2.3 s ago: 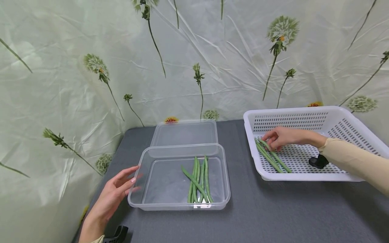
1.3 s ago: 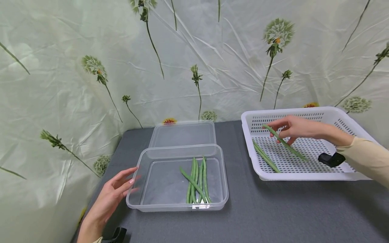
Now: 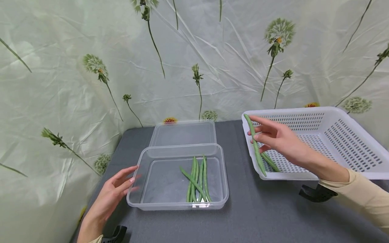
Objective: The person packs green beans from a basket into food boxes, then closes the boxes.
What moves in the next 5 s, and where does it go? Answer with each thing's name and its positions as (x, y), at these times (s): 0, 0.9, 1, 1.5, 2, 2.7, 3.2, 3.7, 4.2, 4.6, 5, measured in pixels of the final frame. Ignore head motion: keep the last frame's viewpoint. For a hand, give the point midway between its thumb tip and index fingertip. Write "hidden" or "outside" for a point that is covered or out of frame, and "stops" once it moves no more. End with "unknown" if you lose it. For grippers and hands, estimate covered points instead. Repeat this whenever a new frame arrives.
green bean: (255, 145) (215, 166) (211, 169) (205, 169) (205, 179) stops
right hand: (250, 127) (210, 150) (206, 152) (198, 156) (199, 159) (202, 161) (220, 155) (246, 148) (269, 130) (267, 134) (264, 141)

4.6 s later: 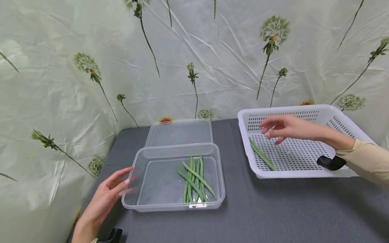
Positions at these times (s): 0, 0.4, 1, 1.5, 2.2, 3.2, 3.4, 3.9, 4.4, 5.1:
green bean: (263, 155) (263, 155) (263, 155) (265, 156) (268, 156) (276, 141) (278, 140) (280, 135) (276, 137) (268, 142)
right hand: (263, 132) (260, 140) (256, 147) (256, 148) (257, 150) (268, 134) (270, 132) (273, 127) (270, 128) (264, 132)

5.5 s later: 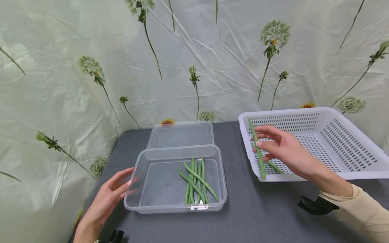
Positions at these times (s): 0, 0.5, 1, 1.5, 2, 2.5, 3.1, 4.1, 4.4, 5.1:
green bean: (258, 148) (246, 153) (235, 155) (223, 156) (213, 156) (206, 158) (200, 170) (196, 183) stops
right hand: (254, 138) (243, 142) (231, 145) (220, 146) (210, 146) (204, 146) (191, 160) (195, 160) (202, 160) (233, 151)

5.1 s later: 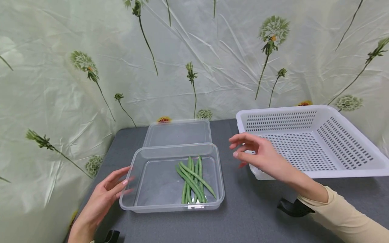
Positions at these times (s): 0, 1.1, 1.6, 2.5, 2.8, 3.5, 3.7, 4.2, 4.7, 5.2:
green bean: (264, 158) (264, 158) (264, 158) (265, 158) (269, 156) (276, 143) (278, 141) (278, 130) (265, 134) (246, 140)
right hand: (231, 150) (259, 146) (259, 146) (255, 153) (256, 150) (265, 135) (267, 131) (270, 119) (260, 123) (243, 131)

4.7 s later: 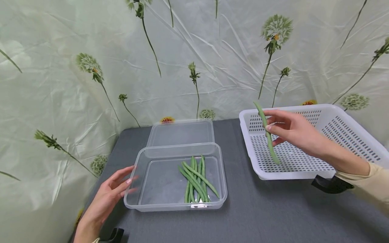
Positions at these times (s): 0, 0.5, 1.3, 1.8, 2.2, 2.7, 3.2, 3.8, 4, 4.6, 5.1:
green bean: (267, 133) (248, 140) (207, 160) (209, 181) stops
left hand: (129, 174) (130, 174) (130, 174) (129, 174) (129, 174) (125, 166) (128, 149) (140, 140) (142, 143) stops
right hand: (263, 122) (246, 130) (200, 153) (197, 161) (203, 148) (216, 137) (215, 132) (215, 131) (214, 134) (212, 133) (214, 131)

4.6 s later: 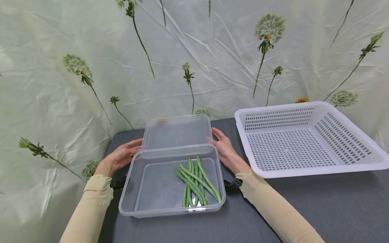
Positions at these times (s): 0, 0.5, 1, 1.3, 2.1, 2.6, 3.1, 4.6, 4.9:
clear plastic lid: (177, 133) (177, 130) (176, 125) (175, 122) (174, 117) (171, 118) (169, 121) (168, 157) (166, 165)
left hand: (138, 146) (138, 144) (137, 140) (136, 138) (135, 135) (133, 134) (129, 136) (122, 147) (122, 151)
right hand: (208, 134) (210, 131) (212, 126) (212, 124) (214, 123) (215, 124) (218, 124) (212, 140) (212, 151)

